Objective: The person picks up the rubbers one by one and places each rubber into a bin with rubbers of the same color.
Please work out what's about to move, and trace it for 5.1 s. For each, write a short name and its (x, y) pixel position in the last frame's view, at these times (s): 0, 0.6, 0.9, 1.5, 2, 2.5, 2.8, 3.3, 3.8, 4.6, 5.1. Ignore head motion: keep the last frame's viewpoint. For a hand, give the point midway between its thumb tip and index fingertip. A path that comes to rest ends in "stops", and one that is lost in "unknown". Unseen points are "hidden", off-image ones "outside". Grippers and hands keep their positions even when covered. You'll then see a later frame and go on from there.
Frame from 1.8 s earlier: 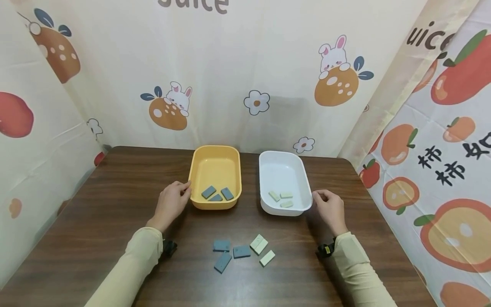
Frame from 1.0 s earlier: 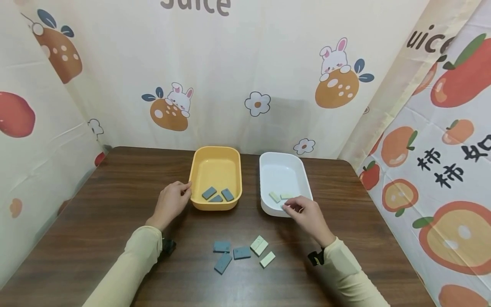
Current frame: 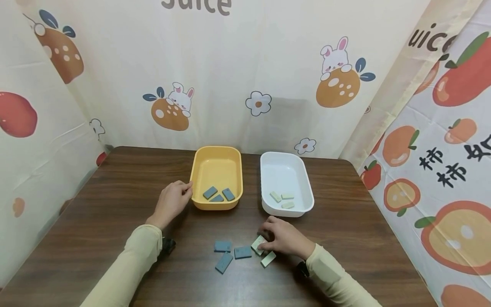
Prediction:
pale green rubber: (258, 243) (258, 242) (257, 242) (259, 237) (266, 222) (275, 208) (278, 202) (278, 199) (274, 201) stops
right hand: (258, 243) (255, 248) (252, 249) (254, 243) (263, 228) (272, 212) (274, 206) (275, 202) (272, 205) (272, 202) (277, 197)

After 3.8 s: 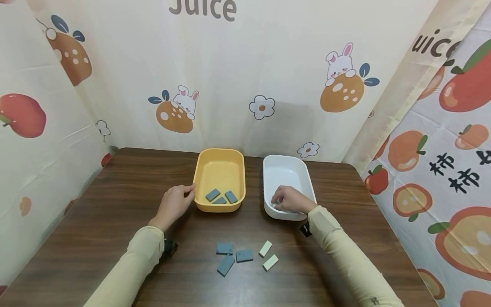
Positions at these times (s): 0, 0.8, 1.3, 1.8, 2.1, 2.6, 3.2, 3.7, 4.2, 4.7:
right hand: (274, 208) (274, 205) (280, 199) (286, 198) (291, 197) (304, 196) (317, 195) (320, 200) (318, 204) (317, 205)

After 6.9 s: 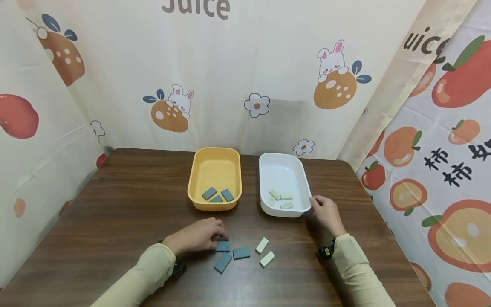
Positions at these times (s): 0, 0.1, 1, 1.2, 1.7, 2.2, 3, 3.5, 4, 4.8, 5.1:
blue-gray rubber: (222, 246) (222, 246) (222, 246) (223, 245) (222, 240) (221, 225) (215, 206) (211, 196) (211, 190) (215, 184) (216, 184)
left hand: (221, 244) (221, 246) (224, 250) (224, 249) (224, 243) (225, 228) (218, 208) (214, 196) (214, 191) (216, 185) (217, 185)

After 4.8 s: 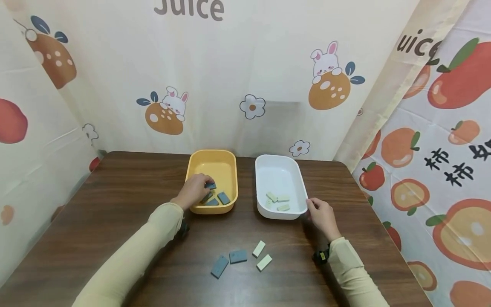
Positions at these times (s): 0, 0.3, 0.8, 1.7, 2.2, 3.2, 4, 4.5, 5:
left hand: (212, 188) (213, 187) (212, 187) (209, 183) (203, 184) (185, 187) stops
right hand: (308, 203) (308, 202) (307, 202) (307, 202) (307, 202) (307, 202) (307, 202) (311, 200) (288, 203)

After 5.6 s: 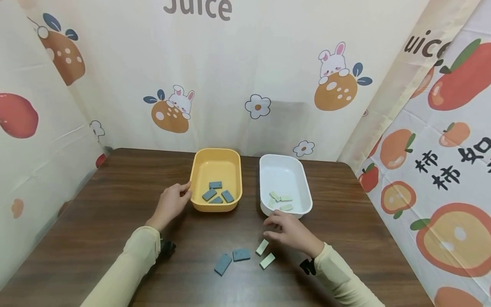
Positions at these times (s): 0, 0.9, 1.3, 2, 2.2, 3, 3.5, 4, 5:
pale green rubber: (262, 247) (262, 247) (262, 246) (262, 242) (260, 239) (266, 218) (273, 201) (279, 196) (285, 190)
right hand: (264, 233) (257, 255) (258, 255) (258, 249) (257, 245) (263, 223) (270, 207) (275, 199) (283, 192)

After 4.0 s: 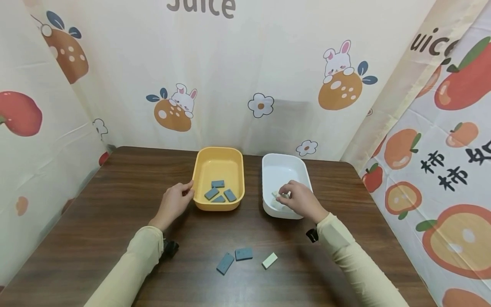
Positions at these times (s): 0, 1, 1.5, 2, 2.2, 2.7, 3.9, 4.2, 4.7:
right hand: (278, 199) (286, 192) (289, 191) (290, 191) (291, 192) (291, 192) (293, 187) (300, 186) (310, 190)

